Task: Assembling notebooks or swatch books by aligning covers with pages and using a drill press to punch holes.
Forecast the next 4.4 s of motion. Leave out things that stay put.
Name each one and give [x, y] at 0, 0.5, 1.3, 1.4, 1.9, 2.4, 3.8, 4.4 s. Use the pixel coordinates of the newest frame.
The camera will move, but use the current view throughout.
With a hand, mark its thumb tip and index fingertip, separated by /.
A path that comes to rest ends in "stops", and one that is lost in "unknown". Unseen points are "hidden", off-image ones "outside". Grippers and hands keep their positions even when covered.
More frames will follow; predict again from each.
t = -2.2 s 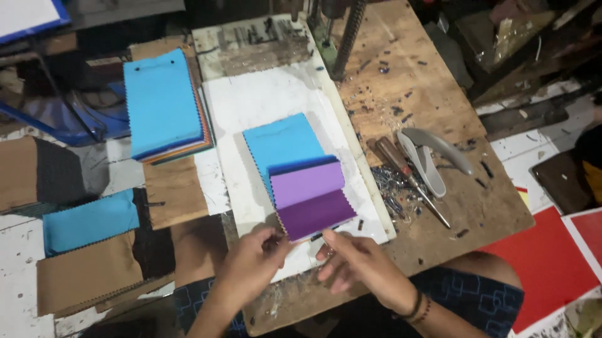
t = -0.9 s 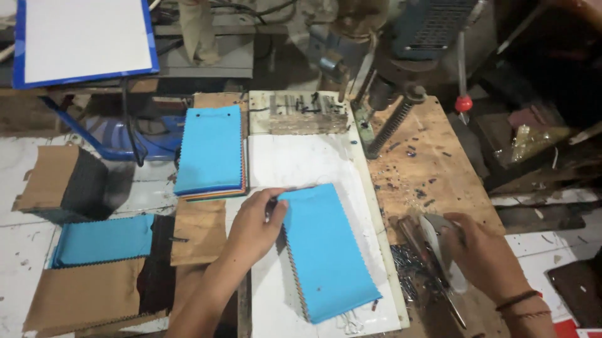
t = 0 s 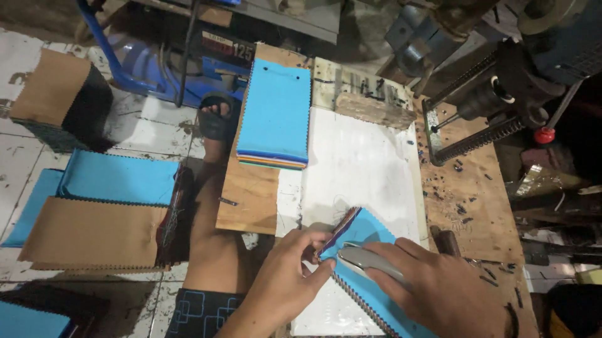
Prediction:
blue-covered fabric swatch stack with binder clip: [376, 268] [372, 266] [374, 265] [375, 266] [372, 271] [382, 263] [387, 267] [390, 268]
gray and white stapler: [376, 265] [373, 263] [367, 262] [368, 264] [358, 260] [366, 270] [369, 267] [380, 277]
left hand: [330, 262]/[332, 238] [329, 260]/[331, 238] [330, 259]/[324, 233] [331, 259]/[327, 233] [327, 259]/[327, 233] [330, 258]/[325, 220] [327, 244]/[322, 253] [328, 247]/[323, 255]
right hand: [373, 276]/[363, 248] [365, 275]/[359, 245] [359, 274]/[356, 247] [362, 278]/[359, 251] [357, 270]/[362, 259] [362, 283]/[362, 253] [365, 285]/[353, 249] [361, 283]/[351, 248]

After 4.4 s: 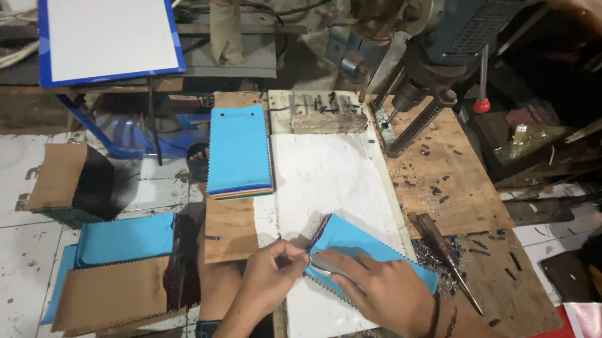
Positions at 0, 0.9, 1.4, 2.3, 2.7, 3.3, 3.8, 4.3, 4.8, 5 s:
blue-covered fabric swatch stack with binder clip: [371, 260] [367, 276] [372, 269] [359, 241] [352, 239] [359, 257] [355, 261] [360, 259] [360, 256] [361, 249]
gray and white stapler: [339, 270] [462, 272] [505, 262] [551, 270] stops
left hand: [306, 255]/[304, 263] [303, 273]/[290, 261] [374, 301]/[326, 265] [327, 278]/[297, 249] [316, 310]/[320, 306] [332, 290]/[330, 289] [318, 283]/[281, 275] [320, 260]/[292, 248] [321, 258]/[284, 247] [323, 249]/[287, 241]
right hand: [334, 280]/[321, 251] [438, 244]/[414, 223] [471, 240]/[466, 221] [396, 257]/[389, 244] [372, 190]/[373, 198] [380, 201]/[406, 220] [381, 213]/[402, 226] [396, 222]/[429, 237] [400, 221]/[399, 209] [402, 213]/[400, 201]

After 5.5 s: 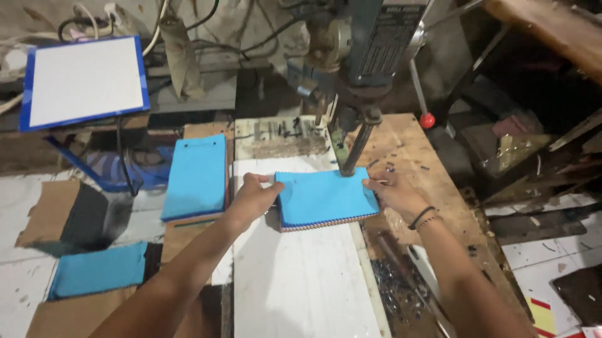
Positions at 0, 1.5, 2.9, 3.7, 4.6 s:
blue-covered fabric swatch stack with binder clip: [326, 197] [306, 168] stops
drill press feed handle with red knobs: [419, 70] [419, 70] [419, 70] [419, 70] [435, 42]
left hand: [282, 185]/[265, 182] [281, 201]/[280, 182] [274, 201]/[271, 183] stops
right hand: [364, 182]/[371, 179] [358, 164]/[351, 159] [356, 159]/[350, 156] [395, 146]/[389, 142] [438, 5]/[415, 1]

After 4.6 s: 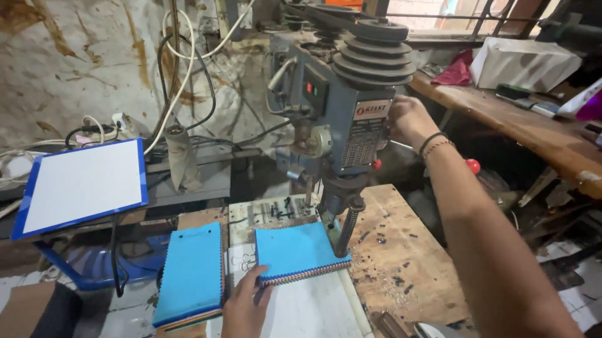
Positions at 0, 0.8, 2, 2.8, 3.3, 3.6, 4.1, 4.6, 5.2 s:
drill press feed handle with red knobs: [400, 139] [393, 134] [408, 125] [412, 135] [415, 135] [415, 137] [411, 138] [410, 140] [408, 142]
left hand: [272, 291]/[264, 268] [310, 280]/[290, 236] [308, 284]/[289, 237] stops
right hand: [396, 114]/[378, 110] [428, 38]/[422, 53] [404, 121]/[435, 150] [415, 123]/[454, 146] [416, 97]/[430, 98] [412, 110]/[430, 140] [416, 126]/[421, 125] [418, 124]/[442, 156] [428, 126]/[438, 158]

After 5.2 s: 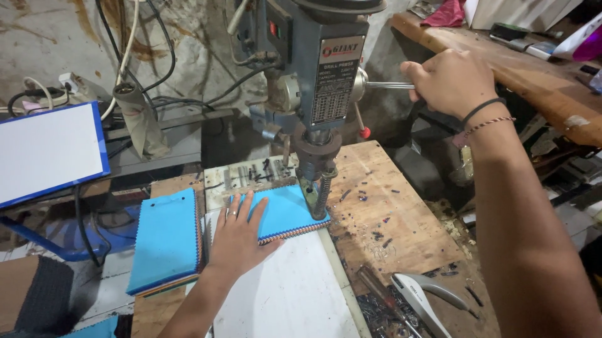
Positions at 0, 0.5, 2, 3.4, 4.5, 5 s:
drill press feed handle with red knobs: [384, 85] [384, 87] [384, 90] [386, 94] [385, 97] [384, 99]
right hand: [406, 65]/[417, 103] [409, 69]/[416, 105] [412, 76]/[417, 112] [413, 81]/[417, 120] [413, 88]/[427, 127] [413, 91]/[428, 129]

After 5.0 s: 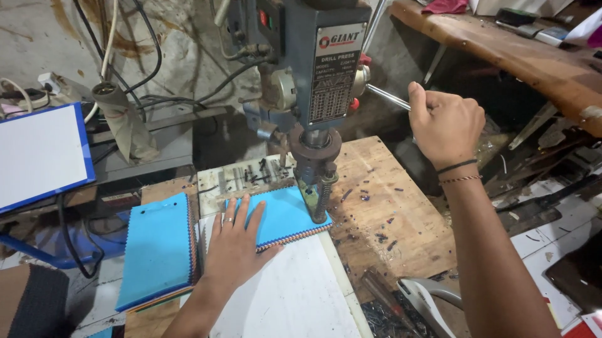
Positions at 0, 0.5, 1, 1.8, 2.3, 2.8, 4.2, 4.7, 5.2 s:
drill press feed handle with red knobs: [386, 95] [385, 95] [390, 98] [386, 100] [386, 101] [384, 102] [382, 107] stops
right hand: [417, 85]/[434, 127] [417, 86]/[433, 128] [388, 111]/[420, 137] [397, 113]/[417, 135] [396, 113]/[415, 134] [394, 115]/[411, 136] [385, 117]/[413, 143] [383, 121]/[410, 142] [382, 120]/[388, 132]

